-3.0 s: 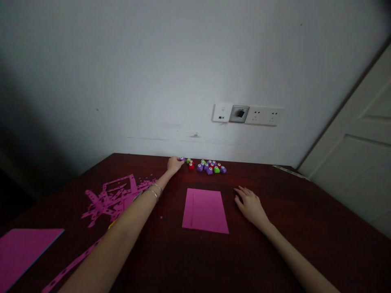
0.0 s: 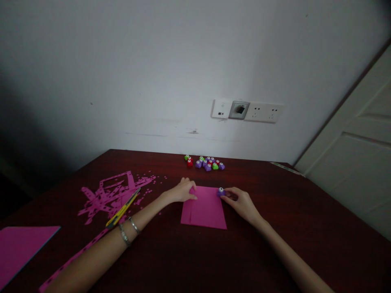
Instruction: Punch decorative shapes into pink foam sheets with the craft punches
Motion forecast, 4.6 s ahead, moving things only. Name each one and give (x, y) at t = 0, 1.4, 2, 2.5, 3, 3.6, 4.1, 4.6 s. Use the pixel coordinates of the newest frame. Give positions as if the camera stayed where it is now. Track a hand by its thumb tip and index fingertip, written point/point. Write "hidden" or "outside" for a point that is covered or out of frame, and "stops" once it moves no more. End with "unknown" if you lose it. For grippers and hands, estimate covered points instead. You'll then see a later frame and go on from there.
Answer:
left hand: (197, 199)/(195, 192) (196, 189)/(198, 189) (196, 189)/(198, 189) (196, 189)/(198, 189) (196, 189)/(198, 190) (197, 190)/(198, 190) (197, 192)/(199, 193) (205, 199)/(203, 192)

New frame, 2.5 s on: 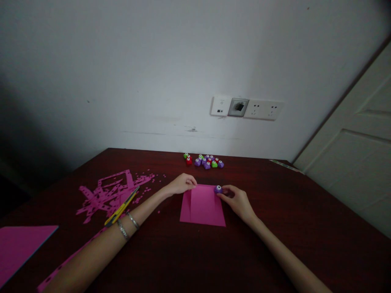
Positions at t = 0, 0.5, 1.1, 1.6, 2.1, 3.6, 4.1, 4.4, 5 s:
purple craft punch: (218, 190) (217, 192) (216, 193) (215, 195) stops
left hand: (195, 187)/(197, 187) (195, 187)/(197, 188) (196, 188)/(197, 188) (197, 190)/(198, 190) (204, 197)/(202, 190) (211, 215)/(206, 188) (205, 181)/(202, 189) (213, 183)/(206, 192) (221, 191)/(209, 198)
right hand: (219, 194)/(220, 190) (219, 195)/(218, 190) (219, 196)/(217, 191) (217, 197)/(215, 193) (217, 198)/(214, 193) (218, 200)/(215, 193) (216, 189)/(222, 201) (213, 188)/(222, 201) (210, 195)/(222, 201)

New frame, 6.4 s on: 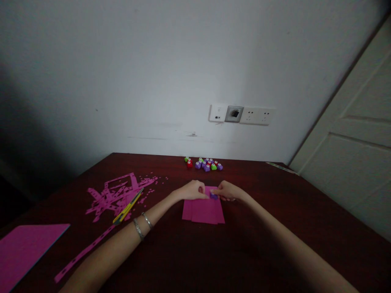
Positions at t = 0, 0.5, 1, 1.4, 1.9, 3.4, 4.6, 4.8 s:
purple craft punch: (213, 195) (212, 194) (212, 194) (214, 194) (224, 189) stops
left hand: (210, 198)/(203, 196) (204, 207)/(203, 199) (203, 207)/(203, 199) (204, 207)/(203, 199) (203, 207)/(203, 199) (188, 170)/(186, 169) unknown
right hand: (209, 191)/(221, 198) (213, 189)/(217, 191) (216, 198)/(215, 195) (217, 197)/(216, 194) (226, 193)/(225, 190) (234, 186)/(238, 192) stops

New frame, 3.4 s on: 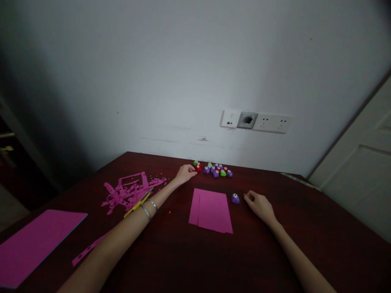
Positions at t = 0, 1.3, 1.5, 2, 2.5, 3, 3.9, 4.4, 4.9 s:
red craft punch: (199, 168) (199, 165) (199, 165) (208, 167) (208, 177) (210, 181) (216, 189) (218, 189) (231, 199)
right hand: (245, 195)/(249, 202) (246, 195)/(249, 202) (246, 195)/(249, 202) (246, 195)/(249, 201) (245, 194)/(249, 201) (227, 186)/(226, 182) (220, 194)/(218, 189) (221, 195)/(219, 190) (234, 203)/(233, 199)

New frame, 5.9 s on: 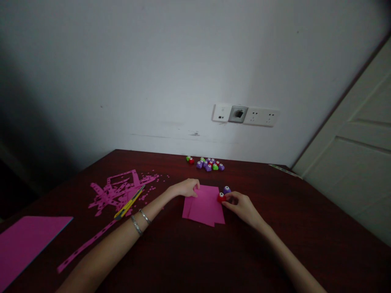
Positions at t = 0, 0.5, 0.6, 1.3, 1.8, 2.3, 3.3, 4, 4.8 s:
left hand: (196, 197)/(199, 189) (196, 190)/(198, 190) (196, 189)/(198, 189) (197, 188)/(198, 188) (197, 188)/(198, 188) (196, 189)/(198, 188) (196, 190)/(198, 190) (200, 194)/(197, 191) (205, 212)/(205, 197)
right hand: (224, 202)/(224, 200) (223, 201)/(224, 199) (223, 202)/(223, 199) (221, 200)/(222, 197) (221, 201)/(221, 197) (221, 201)/(220, 197) (219, 203)/(217, 198) stops

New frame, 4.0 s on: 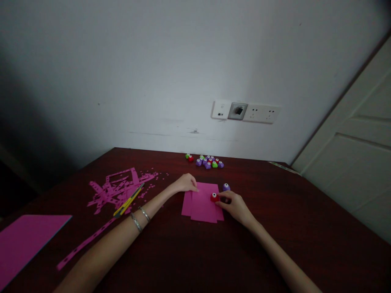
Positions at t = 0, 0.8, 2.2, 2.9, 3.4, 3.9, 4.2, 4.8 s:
left hand: (199, 191)/(197, 189) (205, 209)/(205, 194) (216, 186)/(206, 193) (221, 193)/(209, 203) (222, 195)/(209, 204) (221, 193)/(209, 204) (220, 193)/(210, 204) (219, 195)/(207, 200)
right hand: (217, 202)/(215, 196) (219, 202)/(215, 197) (212, 192)/(223, 204) (213, 195)/(221, 202) (213, 196)/(221, 201) (213, 196)/(220, 200) (212, 196)/(220, 200) (210, 194)/(223, 202)

